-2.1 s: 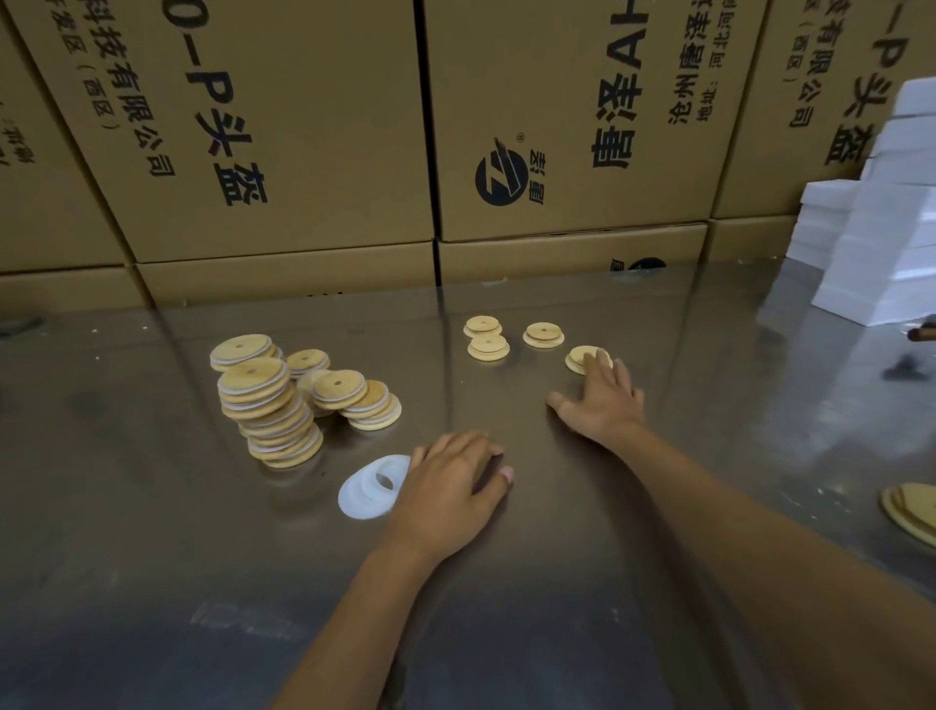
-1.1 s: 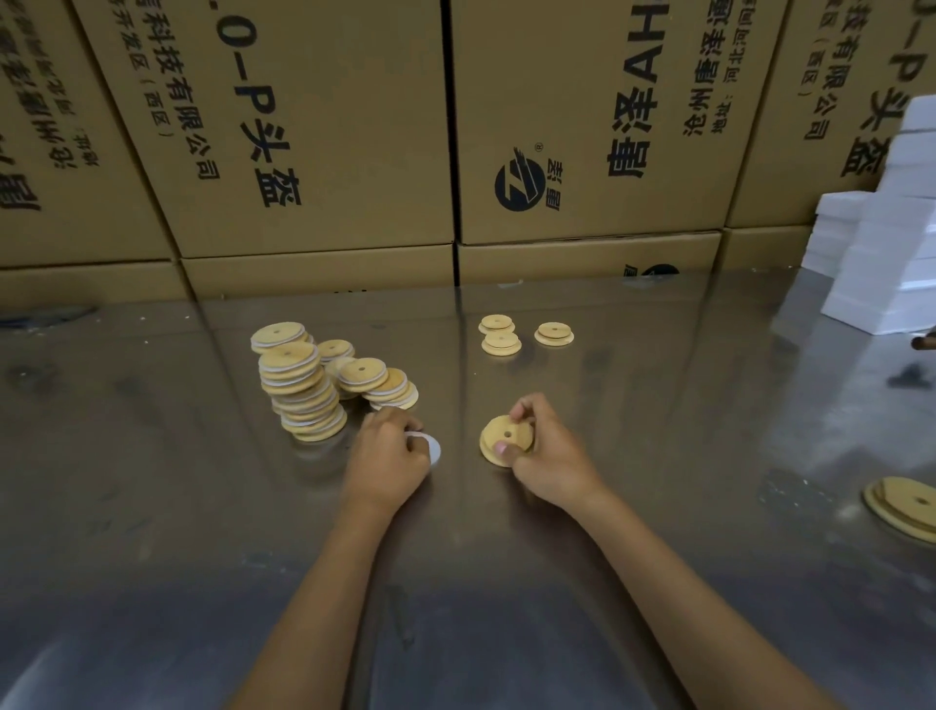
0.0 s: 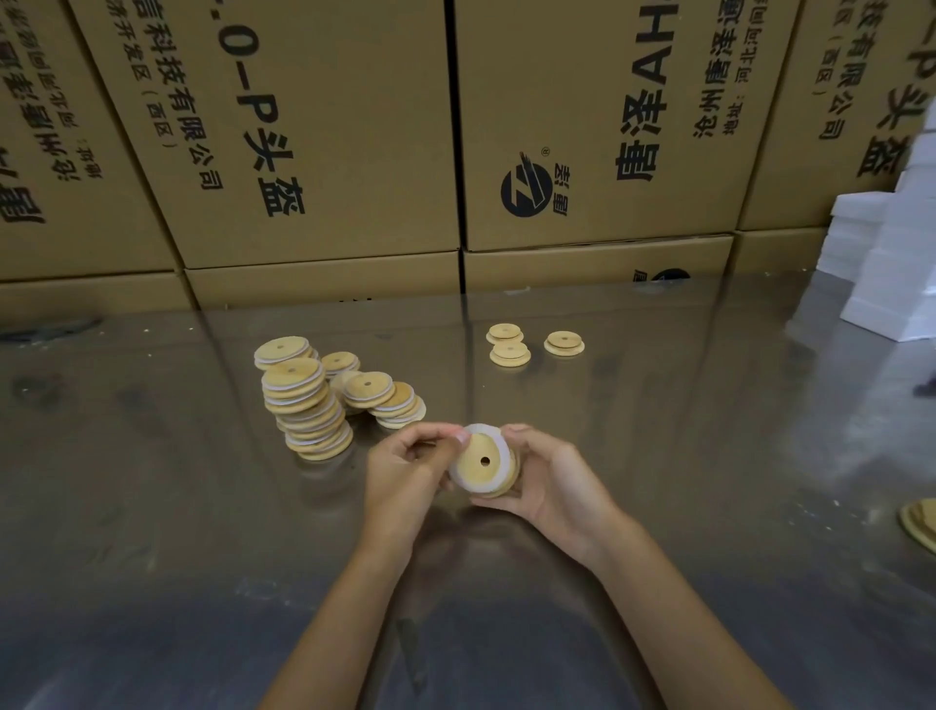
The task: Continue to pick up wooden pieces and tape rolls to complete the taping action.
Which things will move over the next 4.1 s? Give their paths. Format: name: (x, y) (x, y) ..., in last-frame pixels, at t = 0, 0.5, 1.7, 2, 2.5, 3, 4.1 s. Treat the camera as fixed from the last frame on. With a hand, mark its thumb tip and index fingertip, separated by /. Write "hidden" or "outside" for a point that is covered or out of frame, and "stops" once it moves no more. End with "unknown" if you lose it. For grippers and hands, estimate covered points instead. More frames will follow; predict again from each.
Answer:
round wooden lid with hole: (486, 461) (485, 471) (499, 435) (487, 442) (491, 449) (490, 441) (507, 436)
white translucent ring: (481, 458) (483, 468) (499, 433) (486, 440) (489, 447) (488, 439) (506, 435)
left hand: (463, 434)/(464, 436) (457, 447)/(466, 444) (471, 447)/(470, 435) (478, 451)/(478, 431) (476, 447)/(460, 444) (465, 441)/(456, 445) (490, 453)/(479, 456)
right hand: (498, 436)/(488, 436) (481, 445)/(475, 448) (512, 413)/(501, 414) (492, 443)/(499, 433) (485, 442)/(480, 433) (483, 441)/(482, 430) (502, 432)/(510, 424)

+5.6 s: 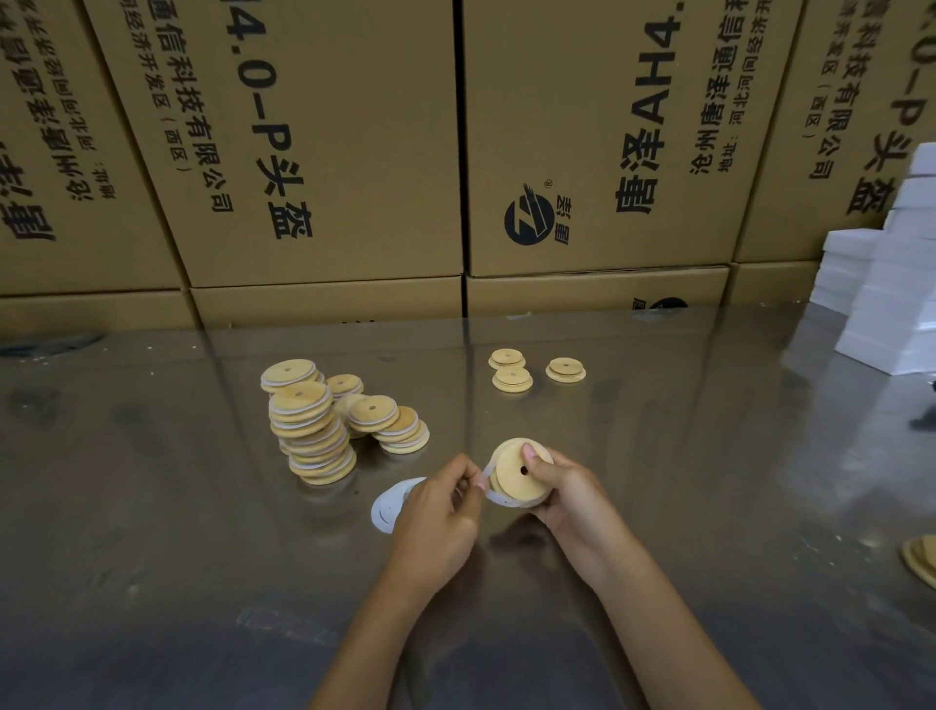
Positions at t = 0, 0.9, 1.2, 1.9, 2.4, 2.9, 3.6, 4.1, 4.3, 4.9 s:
round wooden lid with hole: (522, 470) (519, 475) (514, 476) (514, 478) (510, 468) (442, 449) (415, 461) (416, 461) (409, 456) (386, 448)
white translucent ring: (516, 476) (516, 478) (510, 479) (512, 480) (510, 470) (442, 451) (414, 466) (416, 466) (409, 461) (386, 454)
left hand: (479, 478)/(482, 495) (485, 482)/(489, 500) (472, 477)/(478, 496) (473, 481)/(482, 497) (524, 507)/(496, 457) (466, 474)/(425, 427) (408, 484)/(406, 464) (409, 495)/(432, 486) (405, 490)/(423, 467) (428, 480)/(410, 447)

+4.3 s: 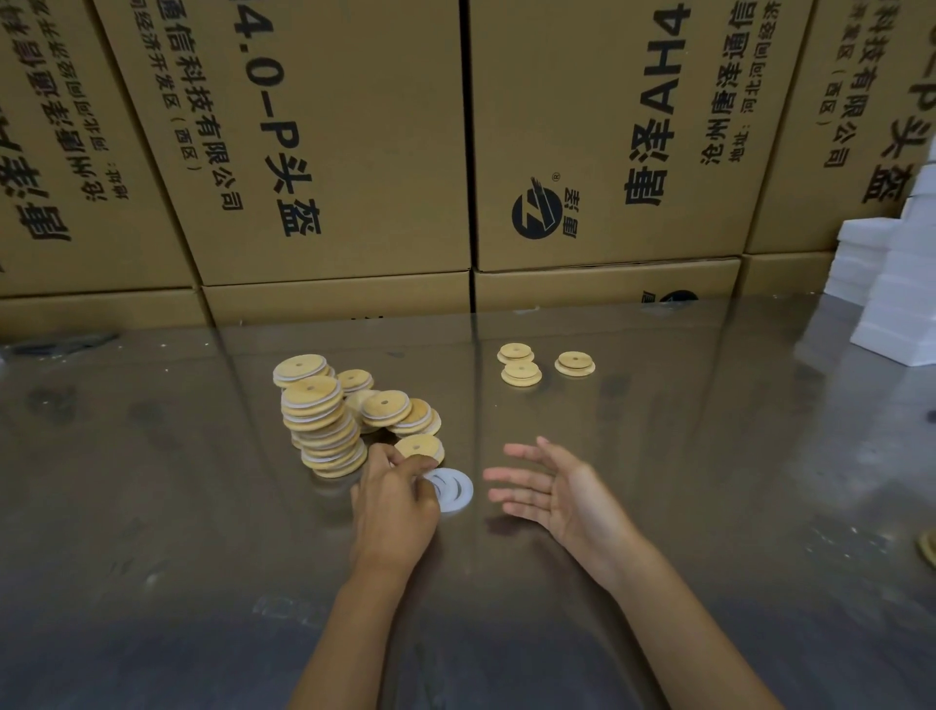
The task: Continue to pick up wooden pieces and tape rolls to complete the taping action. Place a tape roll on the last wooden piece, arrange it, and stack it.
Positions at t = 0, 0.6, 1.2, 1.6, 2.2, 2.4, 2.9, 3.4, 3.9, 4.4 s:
round wooden lid with hole: (420, 449) (397, 442) (396, 437) (388, 424) stops
white translucent ring: (420, 454) (397, 447) hidden hidden hidden hidden hidden hidden hidden hidden
round wooden lid with hole: (575, 363) (575, 363) (575, 363) (575, 363) (567, 363) (560, 363) (558, 395) (536, 439) (501, 450) (503, 459)
white translucent ring: (452, 489) (452, 489) (452, 489) (452, 489) (452, 489) (452, 489) (452, 489) (447, 475) (494, 453) (501, 457)
left hand: (416, 482)/(434, 460) (439, 473)/(420, 440) (457, 460)/(436, 447) (437, 424)/(433, 433) (450, 426)/(453, 429) (452, 428)/(453, 430) (449, 454)/(461, 457) (441, 462)/(450, 450) (486, 438)/(477, 437) (473, 445)/(483, 439)
right hand: (535, 440)/(500, 452) (542, 442)/(506, 451) (558, 442)/(537, 433) (580, 408)/(562, 396) (571, 359)/(584, 362) (562, 364)/(569, 358) (548, 405)/(556, 391) (530, 451)/(530, 438) (516, 442)/(486, 444) (502, 445)/(487, 445)

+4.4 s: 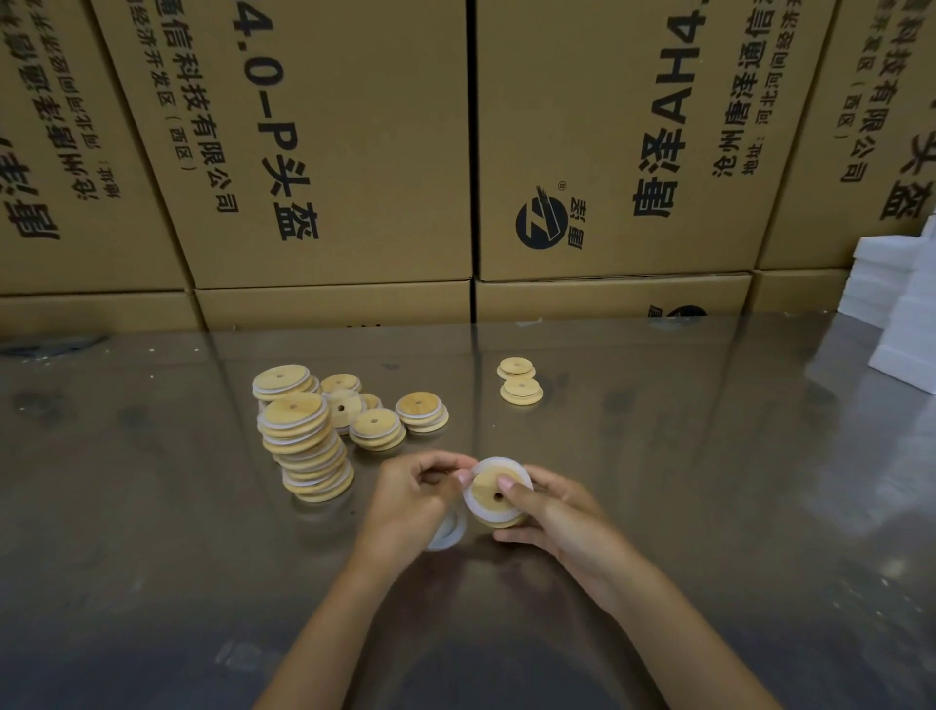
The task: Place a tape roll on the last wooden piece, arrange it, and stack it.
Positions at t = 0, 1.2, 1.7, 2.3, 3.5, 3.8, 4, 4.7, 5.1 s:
round wooden lid with hole: (499, 495) (502, 492) (517, 483) (504, 484) (510, 485) (519, 477) (519, 475) (517, 474) (519, 465)
white translucent ring: (497, 489) (501, 485) (512, 481) (503, 482) (506, 490) (516, 481) (519, 481) (516, 474) (519, 468)
left hand: (467, 474)/(478, 468) (466, 484)/(472, 470) (482, 488)/(487, 475) (478, 476)/(498, 453) (473, 482)/(477, 490) (483, 482)/(486, 494) (489, 479)/(492, 492) (488, 477)/(490, 488) (492, 465)/(496, 489)
right hand: (498, 476)/(482, 475) (501, 471)/(486, 477) (517, 461)/(495, 467) (501, 479)/(500, 473) (508, 469)/(498, 470) (519, 460)/(505, 461) (521, 458)/(505, 456) (521, 455)/(507, 455) (524, 450)/(512, 448)

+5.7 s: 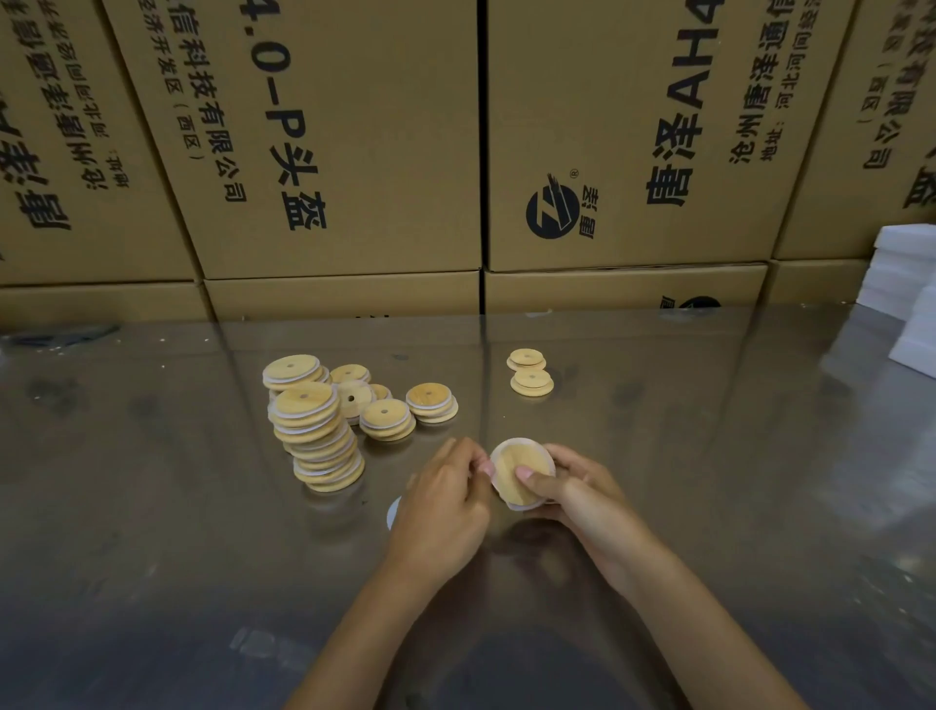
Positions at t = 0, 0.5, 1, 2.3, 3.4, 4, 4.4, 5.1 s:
round wooden lid with hole: (522, 473) (530, 461) (527, 464) (476, 429) (444, 421) stops
white translucent ring: (521, 474) (529, 462) (526, 467) (476, 431) (444, 425) stops
round wooden lid with hole: (532, 382) (532, 382) (532, 382) (532, 382) (518, 396) (536, 432) (551, 492) (549, 502)
white translucent ring: hidden hidden hidden hidden (459, 518) (454, 522) (462, 484) (542, 492)
left hand: (485, 463)/(486, 476) (488, 463)/(490, 475) (489, 457)/(494, 470) (476, 476)/(480, 442) (460, 462)/(459, 441) (444, 504)/(461, 492) (445, 468)/(456, 472) (534, 471)/(533, 462)
right hand: (516, 472)/(508, 464) (530, 460)/(514, 450) (522, 464)/(507, 456) (532, 467)/(511, 465) (519, 392)/(529, 395) (530, 443)/(536, 420) (545, 491)/(548, 474) (571, 479)/(541, 473)

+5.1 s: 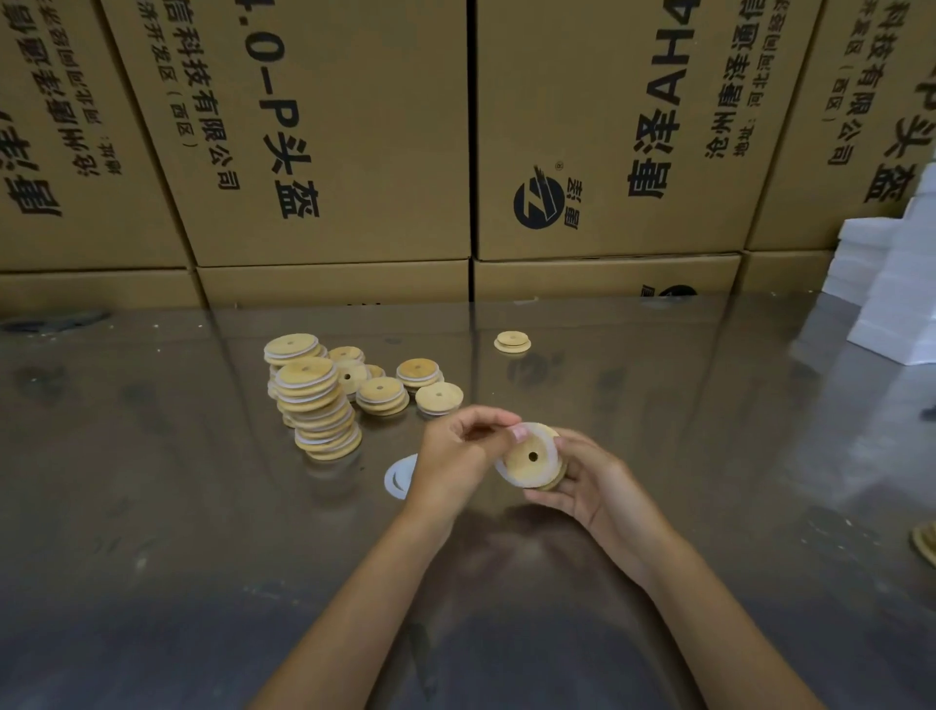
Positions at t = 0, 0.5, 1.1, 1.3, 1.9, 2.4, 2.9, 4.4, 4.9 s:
round wooden lid with hole: (534, 457) (526, 466) (537, 449) (544, 433) (525, 446) (540, 435) (529, 441) (547, 435) (479, 423)
white translucent ring: (528, 454) (527, 461) (536, 447) (543, 433) (523, 445) (538, 435) (525, 442) (547, 438) (479, 426)
left hand: (521, 432)/(519, 424) (509, 433)/(526, 425) (504, 442)/(503, 429) (511, 447)/(509, 434) (494, 436)/(499, 441) (503, 442)/(511, 447) (504, 436)/(499, 435) (490, 429)/(495, 421) (493, 433)/(464, 397)
right hand: (554, 440)/(527, 436) (532, 450)/(518, 446) (554, 432)/(535, 432) (557, 427)/(547, 419) (515, 440)/(502, 431) (531, 432)/(523, 424) (518, 440)/(522, 435) (554, 422)/(534, 422) (546, 425)/(518, 425)

